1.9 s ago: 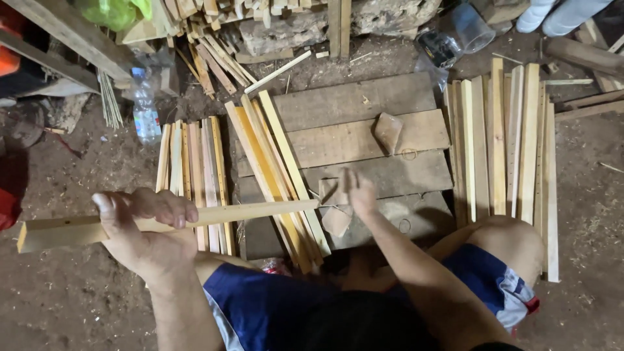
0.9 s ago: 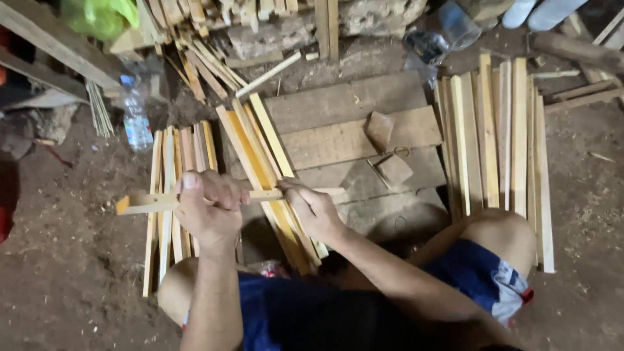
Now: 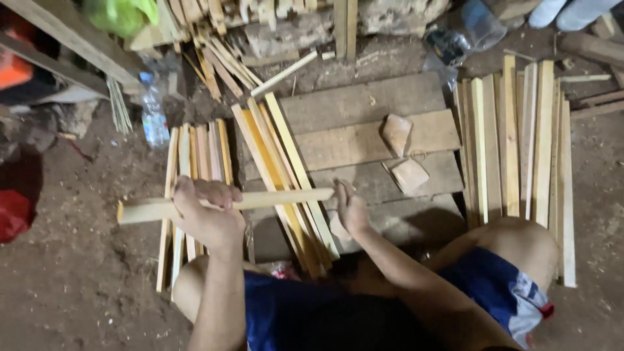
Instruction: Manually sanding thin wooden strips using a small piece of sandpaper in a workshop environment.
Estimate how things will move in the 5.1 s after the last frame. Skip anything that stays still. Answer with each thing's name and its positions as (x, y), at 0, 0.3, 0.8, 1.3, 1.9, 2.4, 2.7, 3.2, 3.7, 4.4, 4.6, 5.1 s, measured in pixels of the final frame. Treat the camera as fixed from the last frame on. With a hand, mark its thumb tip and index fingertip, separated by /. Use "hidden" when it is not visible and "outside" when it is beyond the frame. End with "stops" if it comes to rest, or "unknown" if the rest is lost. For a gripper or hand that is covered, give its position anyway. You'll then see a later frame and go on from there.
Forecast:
long pale wooden strip: (229, 202) (237, 200) (224, 201) (222, 203) (217, 201) (222, 211) (232, 205) (240, 203) (235, 193) (244, 204) (243, 200) (280, 189)
small folded sandpaper: (340, 191) (286, 191) (331, 196) (331, 200) (343, 188) (340, 202) (331, 199) (308, 198) (341, 204) (292, 197) (325, 197) (380, 181)
left hand: (184, 178)/(206, 199) (190, 173)/(208, 193) (170, 184)/(198, 200) (183, 178)/(201, 195) (140, 202)/(187, 193) (182, 191)/(201, 201) (191, 180)/(199, 197) (201, 173)/(215, 194) (224, 171)/(232, 189) (224, 186)/(245, 194) (233, 178)/(248, 183) (274, 155)/(283, 167)
right hand: (332, 182)/(328, 183) (292, 198)/(285, 184) (324, 196)/(321, 194) (326, 208)/(322, 203) (337, 185)/(337, 187) (329, 207)/(329, 196) (329, 201)/(323, 198) (300, 199)/(295, 199) (336, 199)/(332, 196) (296, 205)/(293, 208) (326, 197)/(321, 197) (371, 183)/(367, 183)

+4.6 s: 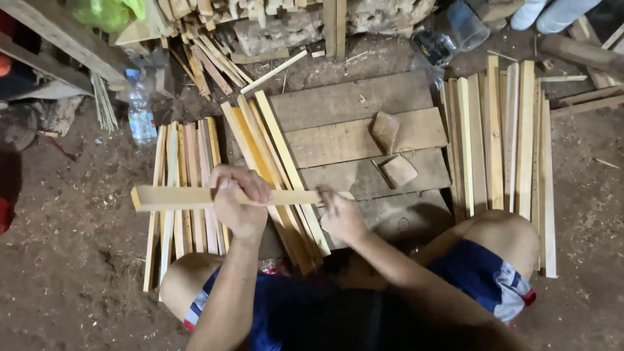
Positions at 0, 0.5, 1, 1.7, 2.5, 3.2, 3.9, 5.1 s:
long pale wooden strip: (243, 198) (279, 188) (271, 245) (237, 214) (238, 217) (239, 211) stops
small folded sandpaper: (324, 196) (378, 181) (332, 196) (317, 191) (350, 190) (350, 186) (292, 197) (317, 201)
left hand: (233, 176)/(248, 181) (274, 154)/(282, 166) (290, 206)/(306, 217) (177, 228)/(223, 215) (180, 229)/(225, 220) (197, 203)/(244, 219) (201, 200)/(244, 211) (168, 213)/(209, 212)
right hand: (324, 196)/(320, 196) (370, 183)/(365, 183) (331, 198)/(325, 189) (314, 193)/(309, 189) (344, 186)/(343, 184) (344, 188)/(344, 191) (296, 203)/(290, 194) (314, 204)/(314, 207)

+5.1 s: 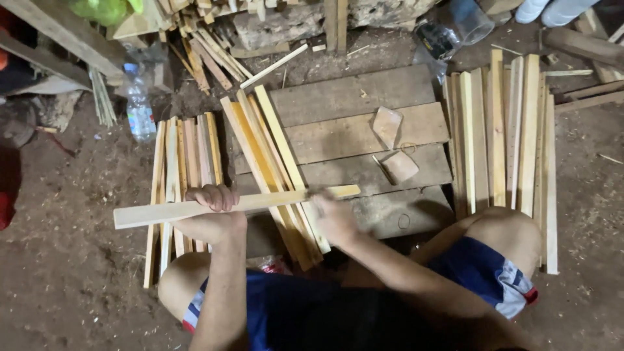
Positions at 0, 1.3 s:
small folded sandpaper: (314, 197) (336, 192)
left hand: (162, 211)/(203, 209) (192, 208)/(239, 203)
right hand: (310, 200)/(310, 203) (338, 195)/(339, 197)

